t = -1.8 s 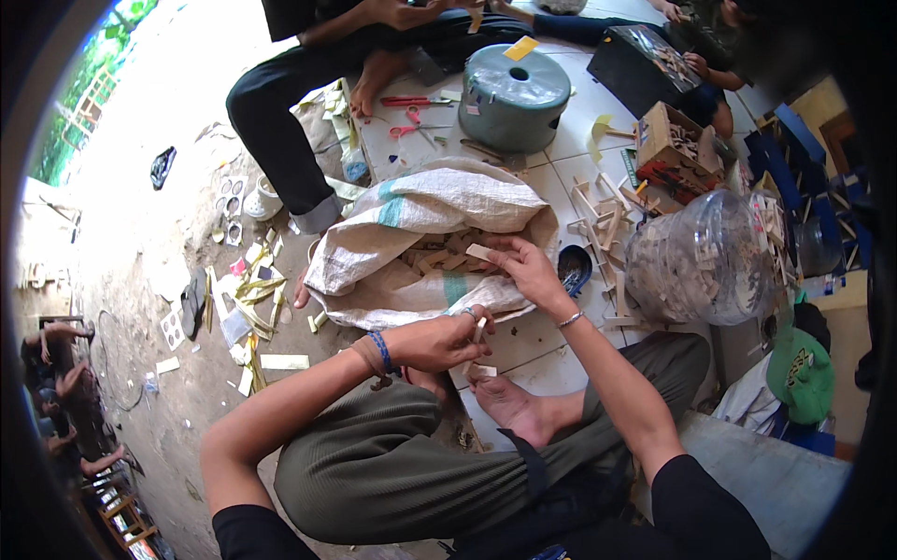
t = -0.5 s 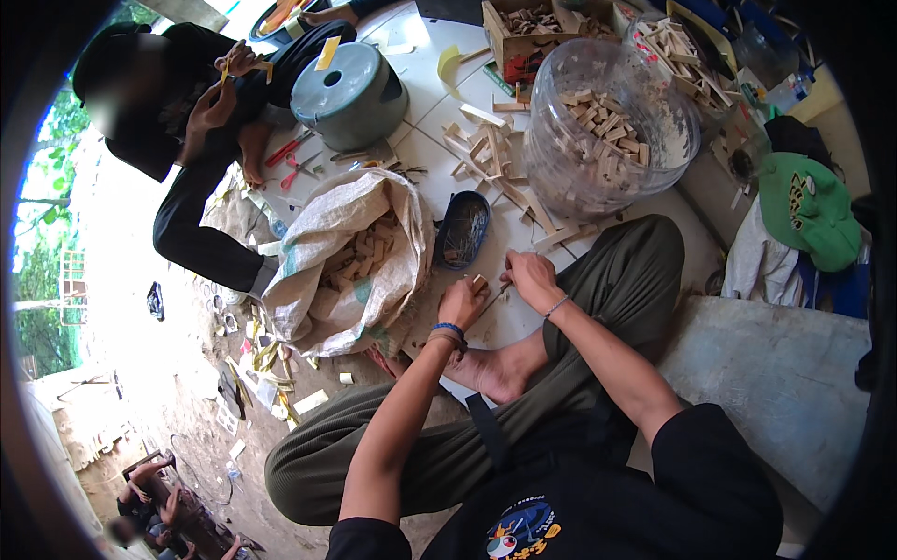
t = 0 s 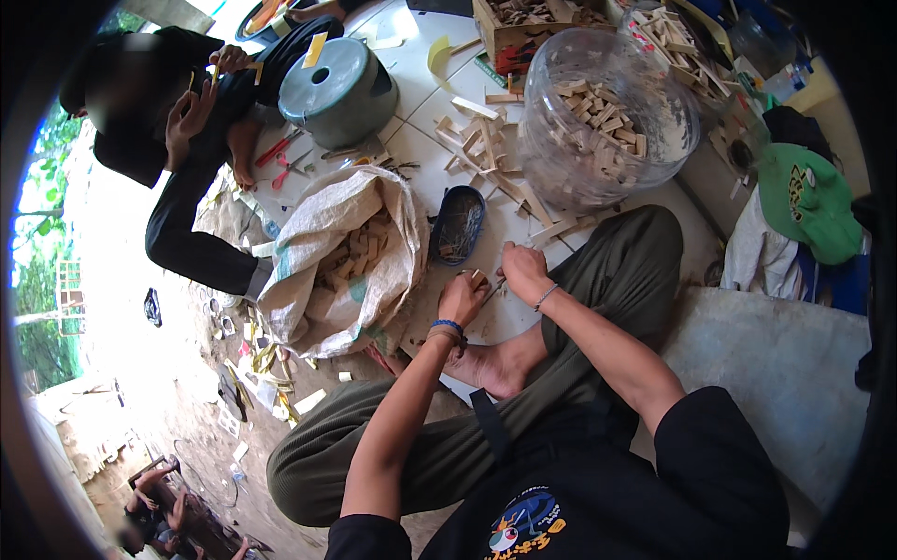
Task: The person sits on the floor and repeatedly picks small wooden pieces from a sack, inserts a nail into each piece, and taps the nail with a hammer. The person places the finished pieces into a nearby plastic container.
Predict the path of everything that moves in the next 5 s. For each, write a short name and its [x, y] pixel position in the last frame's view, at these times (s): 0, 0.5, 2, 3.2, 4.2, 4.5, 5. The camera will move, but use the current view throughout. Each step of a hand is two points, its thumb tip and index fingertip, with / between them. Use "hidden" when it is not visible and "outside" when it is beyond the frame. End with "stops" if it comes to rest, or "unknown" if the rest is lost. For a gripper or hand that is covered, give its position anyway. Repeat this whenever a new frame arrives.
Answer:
small flat wooden slat: hidden [493, 234] [555, 278] [428, 166] [413, 209] [434, 216] [418, 204]
short wooden block: [472, 274] [451, 227] hidden hidden [378, 213] [393, 215] [380, 211]
left hand: [488, 286]/[478, 283] [490, 244]/[487, 229] [522, 301]/[558, 269] [426, 185]/[418, 169] [397, 199]/[406, 195] [415, 204]/[421, 203] [402, 197]/[406, 195]
right hand: [504, 262]/[511, 259] [505, 235]/[502, 235] [561, 293]/[542, 278] [467, 222]/[471, 218] [475, 227]/[472, 223] [469, 226]/[473, 219] [472, 206]/[470, 201]

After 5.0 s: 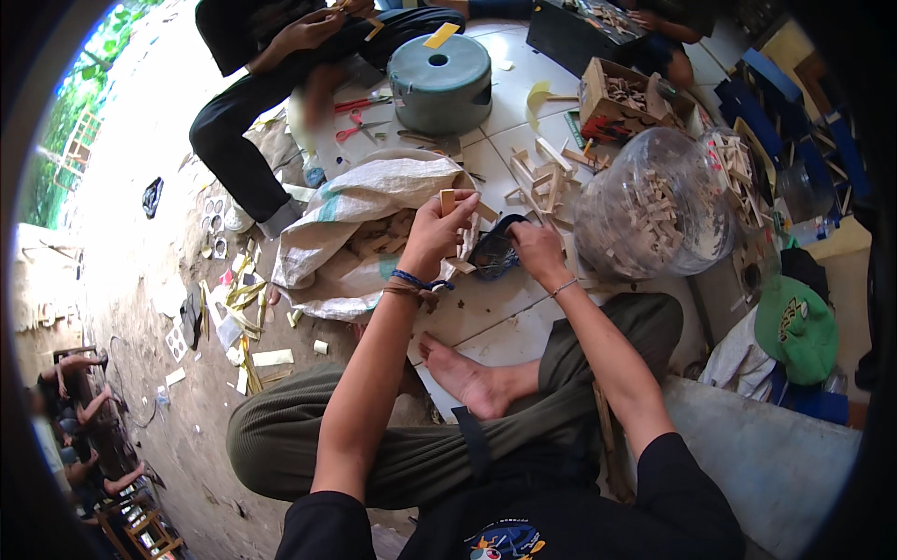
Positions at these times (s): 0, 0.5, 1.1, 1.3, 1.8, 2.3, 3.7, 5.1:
small flat wooden slat: [485, 211] [485, 203] [506, 223] [527, 253] [546, 292] [558, 284] [546, 290] [548, 288]
short wooden block: [448, 202] [449, 194] [465, 209] [491, 236] [511, 259] hidden hidden hidden
left hand: [477, 198]/[476, 199] [477, 188]/[479, 191] [492, 210]/[494, 210] [517, 239]/[521, 236] [512, 253]/[523, 255] [537, 296]/[536, 275] [539, 306]/[538, 284] [540, 305]/[531, 284]
right hand: [514, 236]/[513, 231] [511, 241]/[509, 241] [520, 232]/[521, 229] [537, 262]/[535, 251] [554, 301]/[547, 302] [569, 288]/[561, 294] [559, 281]/[561, 285] [560, 279]/[564, 283]

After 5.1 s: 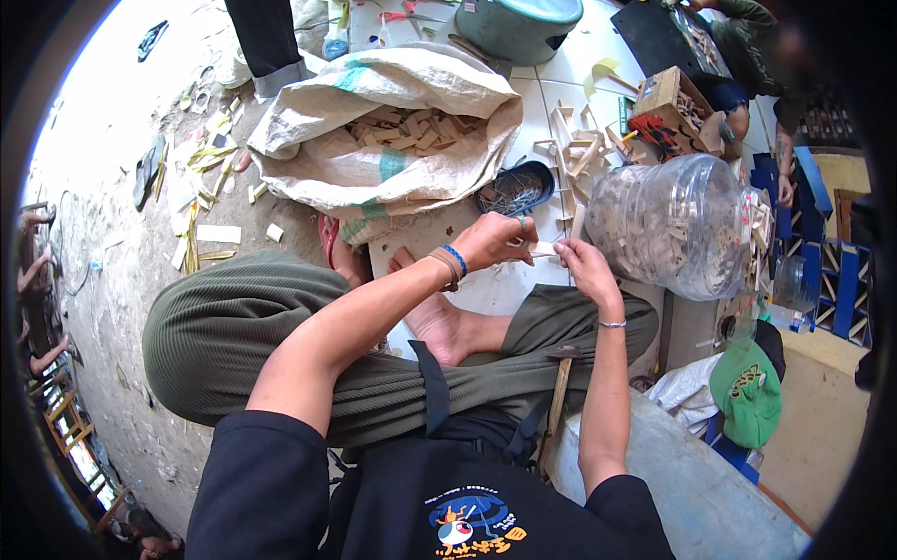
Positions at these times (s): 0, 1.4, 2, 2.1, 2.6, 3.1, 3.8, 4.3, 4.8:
right hand: [558, 245]/[558, 250] [549, 246]/[547, 245] [544, 246]/[545, 243] [544, 246]/[545, 242] [544, 246]/[545, 242] [543, 245]/[546, 241] [537, 253]/[537, 238] stops

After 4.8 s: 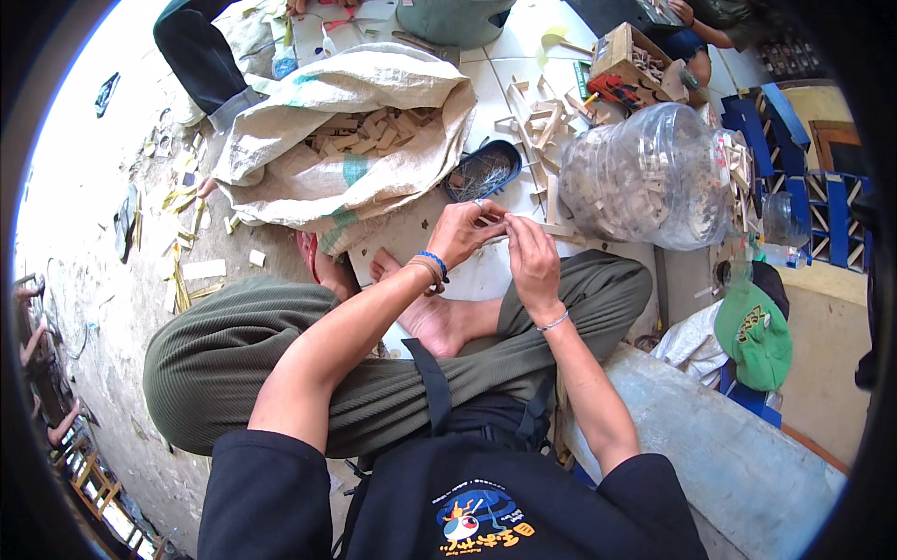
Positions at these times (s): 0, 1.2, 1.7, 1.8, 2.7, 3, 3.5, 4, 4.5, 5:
small metal nail: hidden hidden hidden hidden [500, 196] [504, 209] [506, 215] stops
left hand: [506, 227]/[503, 214] [511, 229]/[503, 221] [510, 229]/[501, 224] [510, 229]/[502, 224] [503, 203]/[504, 192] [503, 214]/[501, 208] stops
right hand: [512, 234]/[510, 216] [513, 225]/[516, 220] [520, 214]/[522, 210] stops

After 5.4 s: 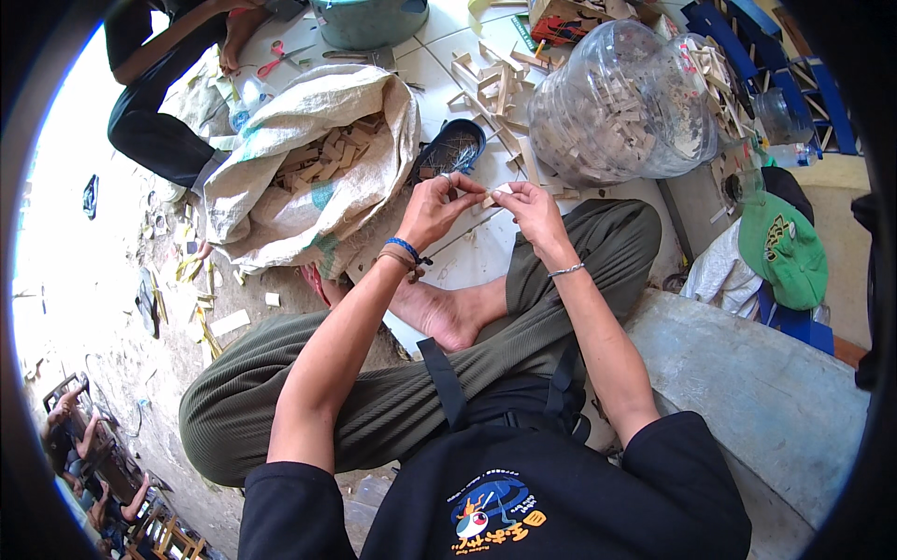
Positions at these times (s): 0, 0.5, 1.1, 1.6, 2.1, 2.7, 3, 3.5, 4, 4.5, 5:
wooden-handled hammer: hidden hidden hidden hidden [580, 322] [551, 247] [520, 236] [528, 231] [516, 238] [527, 234] [527, 234]
right hand: [493, 191]/[495, 190] [494, 191]/[495, 192] [493, 195]/[496, 194] [503, 194]/[504, 192] [588, 351]/[597, 336] [568, 309]/[576, 276] [546, 290]/[543, 247] [551, 291]/[551, 250] [547, 292]/[544, 251] [550, 289]/[552, 248] [550, 290]/[553, 248]

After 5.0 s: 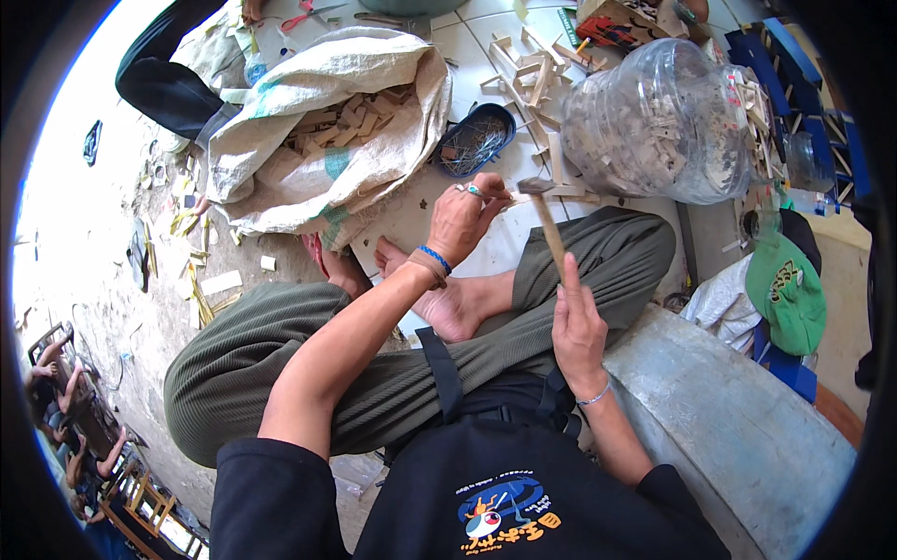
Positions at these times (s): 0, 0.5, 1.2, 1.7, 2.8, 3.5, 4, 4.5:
wooden-handled hammer: [552, 238] [558, 227] [536, 148] [538, 151] [539, 153] [536, 148] [543, 154] [544, 237]
right hand: [560, 294]/[572, 253] [558, 272]/[577, 233] [522, 179]/[533, 201] [524, 181]/[532, 199] [525, 183]/[534, 199] [525, 182]/[532, 192] [541, 187]/[548, 187] [561, 284]/[567, 245]

